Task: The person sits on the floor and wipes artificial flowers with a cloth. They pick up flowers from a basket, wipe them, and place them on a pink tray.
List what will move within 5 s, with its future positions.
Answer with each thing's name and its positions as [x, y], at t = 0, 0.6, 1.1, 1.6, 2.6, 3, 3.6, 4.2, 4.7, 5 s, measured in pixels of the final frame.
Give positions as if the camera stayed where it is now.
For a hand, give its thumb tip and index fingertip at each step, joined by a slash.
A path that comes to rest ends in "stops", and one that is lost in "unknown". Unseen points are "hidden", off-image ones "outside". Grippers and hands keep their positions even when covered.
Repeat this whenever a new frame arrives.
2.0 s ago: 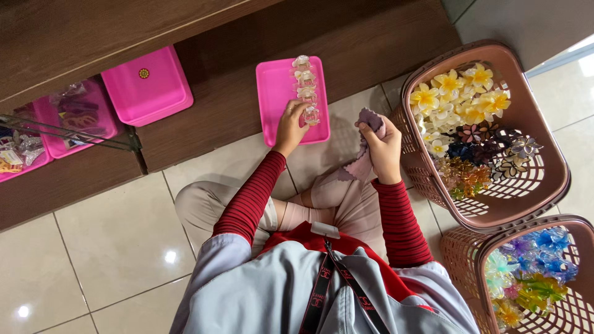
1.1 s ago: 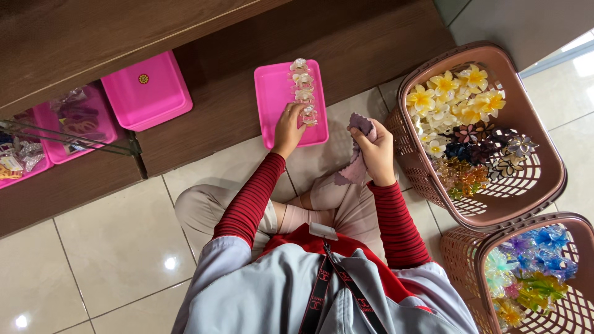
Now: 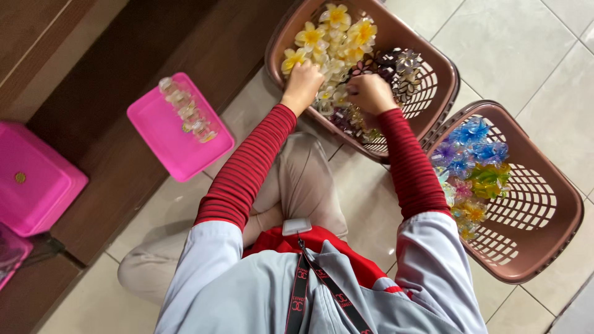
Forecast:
mauve wiping cloth: [368, 117] [338, 115] [360, 133] [267, 177] [159, 195] [172, 220] [154, 230] [145, 227] [149, 211] [177, 189]
white and yellow flower clip: [325, 91] [321, 85] [317, 109] [209, 174] [136, 198] [123, 194] [138, 192] [139, 197] [138, 200] [129, 209]
left hand: [317, 82]/[318, 83] [314, 83]/[314, 82] [314, 139]/[310, 80] [212, 187]/[198, 162] [154, 200]/[117, 189] [142, 197]/[103, 188] [152, 195]/[121, 184] [151, 200]/[121, 187] [161, 203]/[126, 187] [145, 208]/[115, 193]
right hand: [345, 97]/[347, 90] [320, 96]/[323, 98] [336, 110]/[340, 117] [238, 162]/[241, 163] [172, 191]/[152, 192] [166, 197]/[139, 205] [141, 223]/[124, 227] [139, 231]/[129, 232] [147, 214]/[142, 215] [173, 171]/[159, 175]

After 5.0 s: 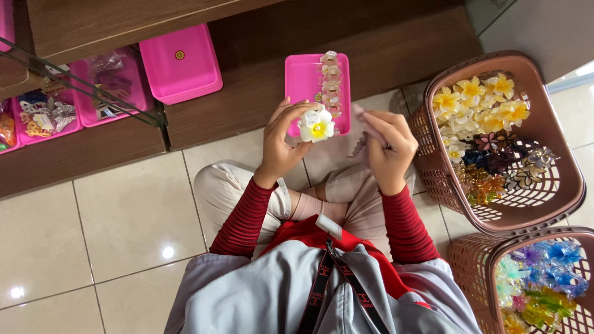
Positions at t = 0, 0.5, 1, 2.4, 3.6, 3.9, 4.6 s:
mauve wiping cloth: [365, 135] [351, 148] [342, 144] [339, 133] [332, 167] [334, 144] [346, 162]
white and yellow flower clip: [316, 126] [321, 135] [322, 137] [321, 121] [318, 133] [319, 138] [322, 140]
left hand: [316, 134]/[312, 109] [323, 143]/[320, 117] [324, 145]/[321, 120] [328, 137]/[316, 123] [323, 147]/[318, 126] [324, 152]/[321, 131] [324, 149]/[323, 115]
right hand: [373, 119]/[364, 115] [356, 127]/[345, 122] [343, 142]/[332, 138] [337, 144]/[330, 133] [325, 158]/[320, 158] [336, 142]/[329, 144] [348, 134]/[343, 127]

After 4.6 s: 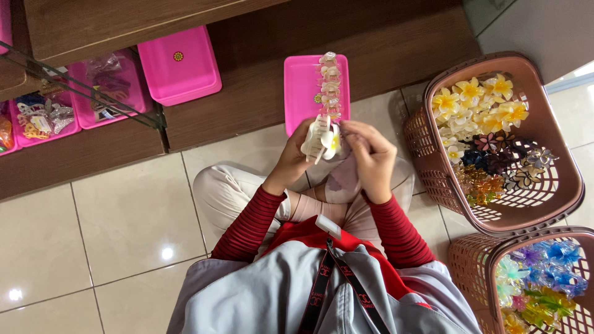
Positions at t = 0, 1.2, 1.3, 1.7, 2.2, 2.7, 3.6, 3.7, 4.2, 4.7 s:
mauve wiping cloth: [346, 162] [348, 158] [351, 154] [367, 142] [357, 143] [350, 138] [351, 129] [360, 129] [358, 127] [349, 147]
white and yellow flower clip: [322, 140] [335, 127] [336, 128] [328, 125] [324, 123] [328, 132] [332, 137] [329, 132] [330, 132] [329, 123]
left hand: [324, 149]/[323, 116] [329, 156]/[321, 105] [320, 143]/[320, 114] [316, 139]/[312, 139] [313, 140]/[307, 144] [318, 144]/[314, 149] [317, 147]/[321, 150] [314, 145]/[319, 147] [317, 144]/[321, 147] [319, 137]/[321, 140]
right hand: [349, 134]/[344, 127] [342, 132]/[347, 118] [344, 132]/[348, 117] [365, 124]/[371, 121] [358, 128]/[350, 123] [346, 125]/[344, 118] [347, 116]/[342, 116] [364, 118]/[355, 109] [362, 114]/[354, 112] [351, 129]/[348, 120]

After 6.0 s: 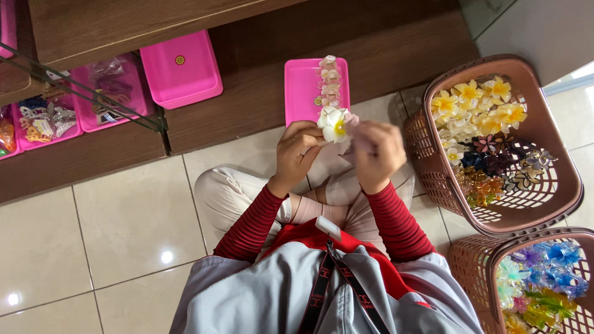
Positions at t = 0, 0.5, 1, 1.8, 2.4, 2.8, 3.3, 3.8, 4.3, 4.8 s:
mauve wiping cloth: [351, 139] [364, 142] [349, 140] [350, 150] [355, 146] [353, 157] [345, 142] [339, 139] [354, 151] [360, 156]
white and yellow flower clip: [334, 124] [327, 123] [319, 121] [322, 129] [333, 138] [318, 140] [317, 146] [317, 143] [307, 127] [336, 124]
left hand: [326, 140]/[323, 143] [319, 137]/[314, 143] [310, 136]/[305, 140] [310, 143]/[308, 145] [313, 151]/[314, 127] [331, 155]/[324, 124] [328, 160]/[324, 132] [326, 157]/[321, 129] [317, 140]/[303, 114] [342, 137]/[336, 108]
right hand: [359, 122]/[357, 128] [374, 127]/[374, 119] [348, 133]/[343, 128] [353, 123]/[344, 121] [343, 131]/[349, 134] [345, 146]/[341, 144] [339, 138]/[333, 136] [338, 144]/[331, 135] [351, 137]/[343, 138] [341, 136]/[347, 122]

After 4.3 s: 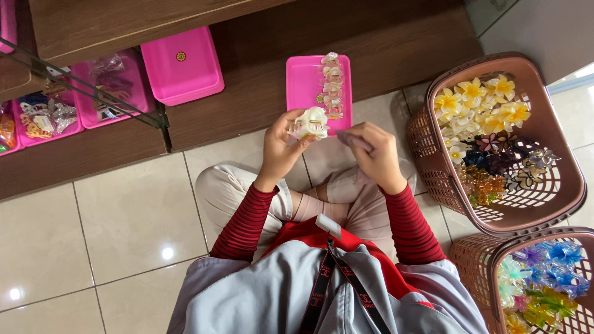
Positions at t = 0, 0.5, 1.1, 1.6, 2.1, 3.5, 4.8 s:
mauve wiping cloth: [356, 148] [362, 154] [354, 157] [349, 154] [354, 157] hidden [381, 147]
white and yellow flower clip: [309, 124] [338, 121] [334, 123] [334, 121] [335, 112] stops
left hand: [319, 138]/[306, 111] [344, 134]/[338, 106] [333, 137]/[336, 117] [333, 133]/[337, 115] [334, 133]/[334, 107] [478, 116]/[480, 115] [348, 152]/[354, 122]
right hand: [353, 135]/[345, 135] [343, 134]/[349, 119] [348, 129]/[351, 128] [352, 127]/[353, 130] [351, 127]/[351, 125] [469, 125]/[471, 122] [390, 139]/[399, 124]

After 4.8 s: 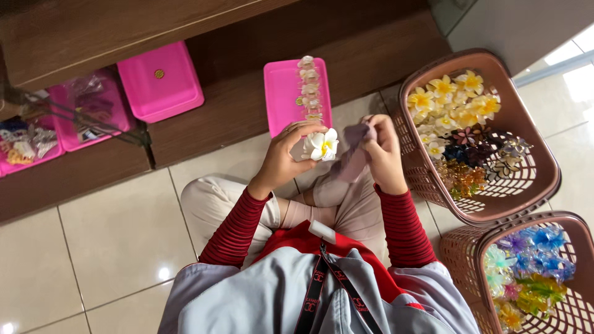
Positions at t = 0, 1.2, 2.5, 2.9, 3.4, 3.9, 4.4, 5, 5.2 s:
mauve wiping cloth: [354, 151] [307, 141] [298, 141] [300, 155] [304, 161] [300, 142] [295, 139] [313, 163] [321, 164]
white and yellow flower clip: [321, 146] [291, 150] [291, 156] [285, 149] [290, 144] [287, 132] [286, 135] [289, 132] [293, 137]
left hand: [321, 159]/[323, 130] [298, 160]/[291, 134] [292, 163]/[287, 141] [292, 160]/[281, 132] [295, 158]/[282, 127] [293, 144]/[279, 118] [299, 140]/[285, 121] [297, 142]/[282, 110] [302, 151]/[289, 117]
right hand: [362, 143]/[368, 128] [304, 139]/[300, 139] [296, 150]/[290, 149] [299, 154]/[295, 154] [307, 147]/[300, 143] [299, 155]/[294, 152] [298, 149]/[287, 147] [308, 147]/[311, 143] [309, 153]/[320, 154]

